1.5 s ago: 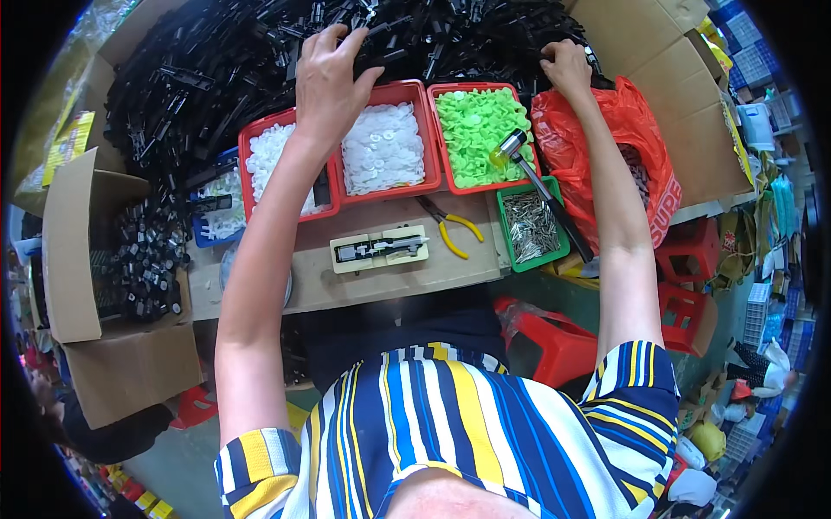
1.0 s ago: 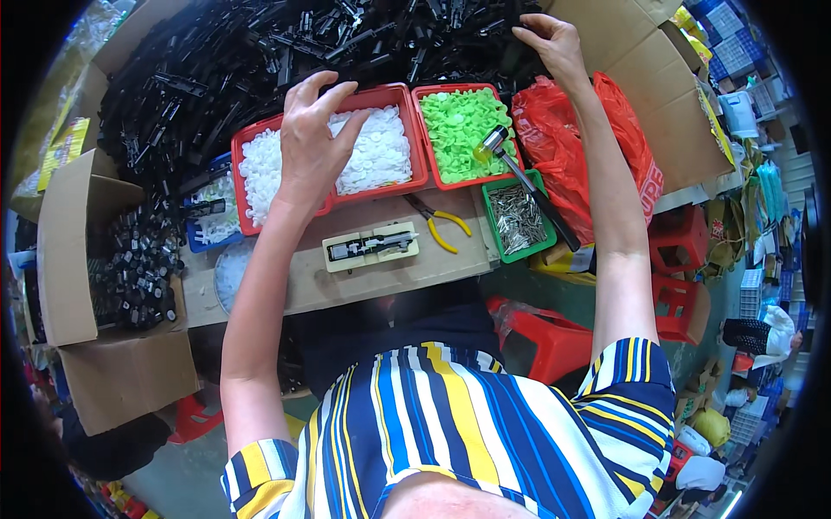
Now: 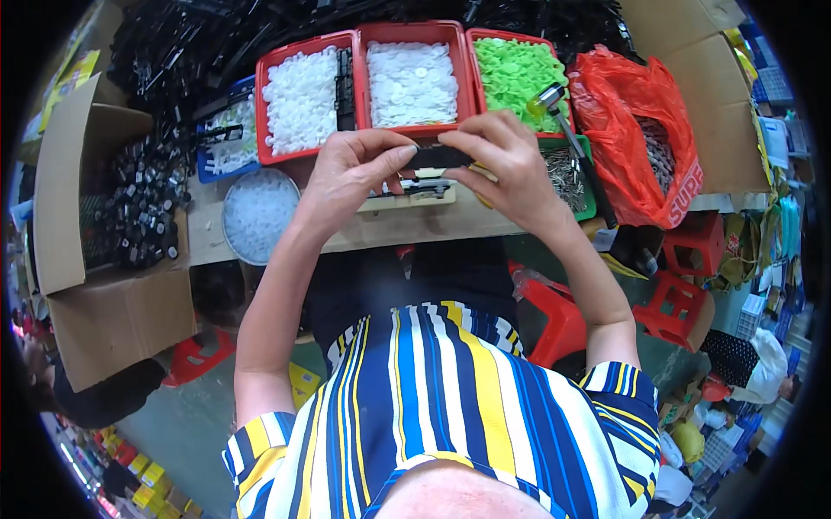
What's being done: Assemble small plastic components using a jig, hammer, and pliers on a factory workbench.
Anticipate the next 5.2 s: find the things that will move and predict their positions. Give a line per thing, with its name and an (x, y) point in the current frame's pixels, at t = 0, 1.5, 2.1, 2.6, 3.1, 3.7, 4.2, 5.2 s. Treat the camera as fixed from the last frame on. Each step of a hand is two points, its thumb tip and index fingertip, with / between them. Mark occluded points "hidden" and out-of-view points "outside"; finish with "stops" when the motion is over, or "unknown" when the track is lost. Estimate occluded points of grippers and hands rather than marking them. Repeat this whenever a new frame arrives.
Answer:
mallet with black handle: (576, 147) (572, 142) (539, 155) (476, 203) (475, 198) (432, 195) (428, 180) (464, 189)
black plastic housing cover: (438, 157) (405, 185) stops
left hand: (411, 149)/(416, 150) (410, 216)/(398, 172) (412, 216)/(401, 172) (413, 215)/(402, 171) (420, 221)/(403, 173) (427, 238)/(416, 201) (424, 241)/(413, 204) (403, 223)/(395, 190)
right hand: (451, 176)/(448, 136) (566, 137)/(580, 137) (528, 166)/(531, 148) (469, 211)/(463, 182) (464, 198)/(468, 176) (421, 197)/(406, 163) (409, 190)/(401, 150) (451, 188)/(449, 166)

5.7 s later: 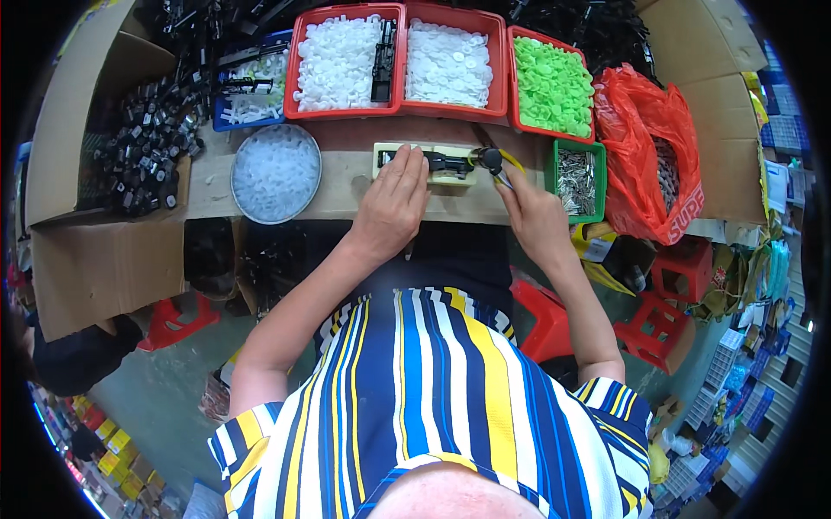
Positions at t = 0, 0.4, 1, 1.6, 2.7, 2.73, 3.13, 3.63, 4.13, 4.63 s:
mallet with black handle: (510, 189) (519, 190) hidden hidden (647, 172) stops
yellow-handled pliers: (497, 151) (497, 151) (497, 151) (497, 151) (501, 159) (503, 158) (487, 178) (478, 200) (478, 211) (473, 208)
black plastic housing cover: (431, 161) (431, 161) (435, 179) (442, 109) (385, 173) (386, 171) (404, 186) (405, 204) (421, 222) (401, 206)
black plastic gearbox housing with gears: (431, 165) (431, 165) (438, 181) (442, 110) (388, 173) (389, 171) (407, 186) (407, 205) (423, 224) (403, 207)
left hand: (422, 192)/(423, 162) (423, 193)/(428, 164) (465, 173)/(459, 167) (473, 117)/(440, 66) (422, 168)/(413, 149) (420, 168)/(413, 149) (431, 182)/(426, 167) (433, 204)/(434, 218) (423, 213)/(438, 239) (426, 218)/(424, 221)
right hand: (504, 186)/(505, 167) (510, 190)/(515, 172) (637, 126)/(636, 109) (531, 86)/(535, 72) (511, 180)/(513, 167) (513, 180)/(513, 168) (502, 197)/(487, 178) (494, 214)/(490, 208) (490, 231)/(483, 218) (484, 227)/(474, 210)

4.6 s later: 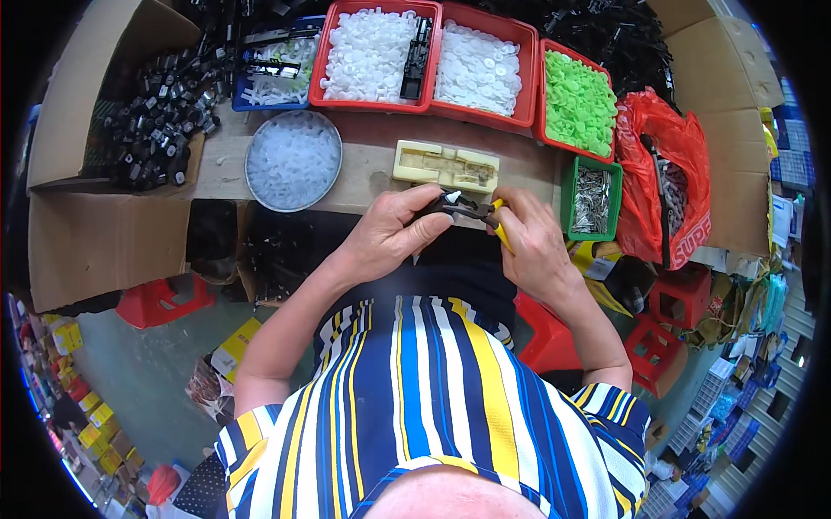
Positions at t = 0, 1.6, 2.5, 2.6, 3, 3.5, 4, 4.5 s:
yellow-handled pliers: (491, 215) (528, 173) stops
black plastic housing cover: (439, 205) (271, 287) hidden hidden hidden hidden hidden hidden
black plastic gearbox housing with gears: (440, 206) (271, 287) hidden hidden hidden hidden hidden hidden
left hand: (448, 221)/(444, 224) (304, 269)/(279, 263) (293, 270)/(290, 269) (302, 268)/(302, 268) (292, 274)/(287, 287) (317, 231)/(309, 217) (326, 254)/(324, 235) (332, 218)/(324, 205)
right hand: (500, 236)/(493, 218) (474, 27)/(451, 19) unknown

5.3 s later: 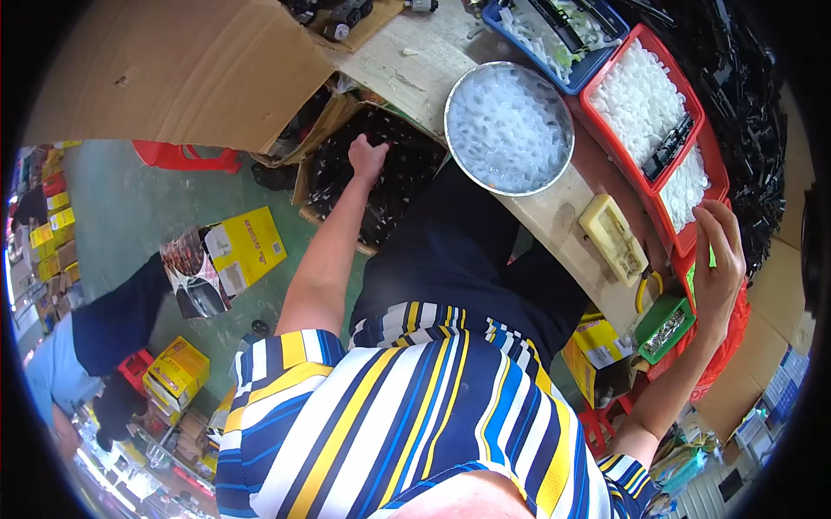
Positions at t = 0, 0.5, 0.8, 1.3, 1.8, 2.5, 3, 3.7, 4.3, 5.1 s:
black plastic housing half: (667, 148) (667, 148) (664, 145) (667, 160) (658, 159) (634, 224) (614, 234) (615, 241) stops
small silver and black motor: hidden hidden hidden hidden (419, 1) (404, 1) (488, 68) (612, 235) (610, 219) (603, 219)
left hand: (389, 145)/(377, 140) (393, 151)/(380, 137) (382, 165)/(371, 146) (380, 135)/(379, 119) (404, 9)/outside (396, 9)/outside (470, 76)/(482, 44) (604, 246)/(609, 215) (598, 210)/(605, 195) (595, 210)/(597, 202)
right hand: (706, 227)/(703, 211) (698, 199)/(693, 180) (682, 159)/(673, 138) (681, 165)/(670, 153) (684, 184)/(675, 159) (641, 250)/(642, 240) (618, 256)/(620, 247) (603, 261)/(627, 239) (606, 235)/(622, 222) (599, 233)/(612, 218)

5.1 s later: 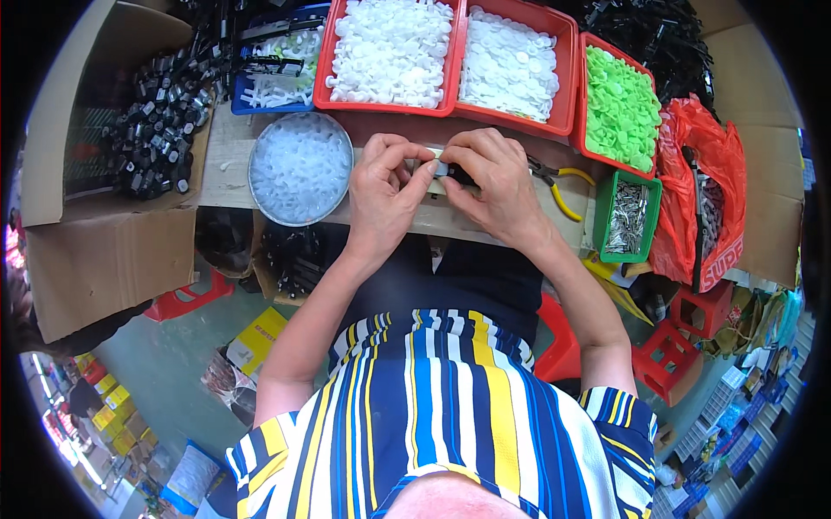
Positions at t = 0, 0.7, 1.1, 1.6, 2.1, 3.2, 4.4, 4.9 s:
small white plastic gear: hidden hidden hidden (420, 56) (496, 159) (464, 176) (456, 172) (455, 172)
thin metal axle pin: hidden hidden hidden (630, 212) (507, 172) (471, 177) (458, 173) (454, 174)
left hand: (430, 167)/(427, 158) (435, 174)/(427, 161) (414, 60)/(410, 46) (423, 60)/(416, 50) (485, 156)/(487, 148) (470, 198)/(465, 163) (449, 201)/(453, 179) (502, 101)/(504, 91)
right hand: (450, 182)/(449, 160) (567, 196)/(573, 184) (620, 217)/(630, 208) (632, 215)/(636, 213) (511, 186)/(524, 181) (475, 178)/(481, 169) (482, 176)/(484, 167) (626, 216)/(631, 207)

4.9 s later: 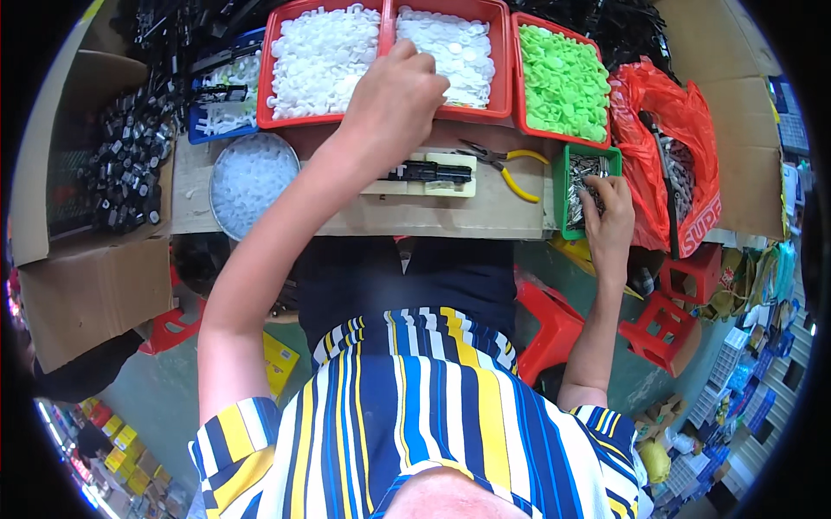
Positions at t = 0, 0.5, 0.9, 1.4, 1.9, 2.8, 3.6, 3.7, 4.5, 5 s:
flat white plastic gear: hidden (453, 82) (476, 113) (468, 134) (460, 155) (409, 171) (409, 173) (409, 173) hidden hidden
thin metal axle pin: hidden (587, 180) (520, 148) (474, 143) (464, 155) (410, 172) (409, 174) (409, 174) hidden hidden
green plastic gear: hidden hidden hidden hidden hidden hidden hidden hidden (563, 102) (524, 125)
thin metal axle pin: hidden hidden hidden hidden hidden hidden hidden hidden (594, 172) (529, 133)
left hand: (437, 95)/(438, 85) (449, 82)/(451, 74) (474, 105)/(473, 106) (460, 132)/(462, 130) (454, 155)/(455, 153) (404, 206)/(405, 184) (399, 207)/(407, 184) (413, 203)/(420, 181) (545, 109)/(557, 104) (516, 122)/(516, 112)
right hand: (588, 191)/(592, 181) (590, 184)/(596, 184) (528, 157)/(540, 160) (477, 156)/(490, 155) (471, 158)/(478, 149) (424, 178)/(425, 172) (480, 184)/(478, 172) (560, 180)/(562, 168) (596, 181)/(599, 174) (534, 142)/(538, 130)

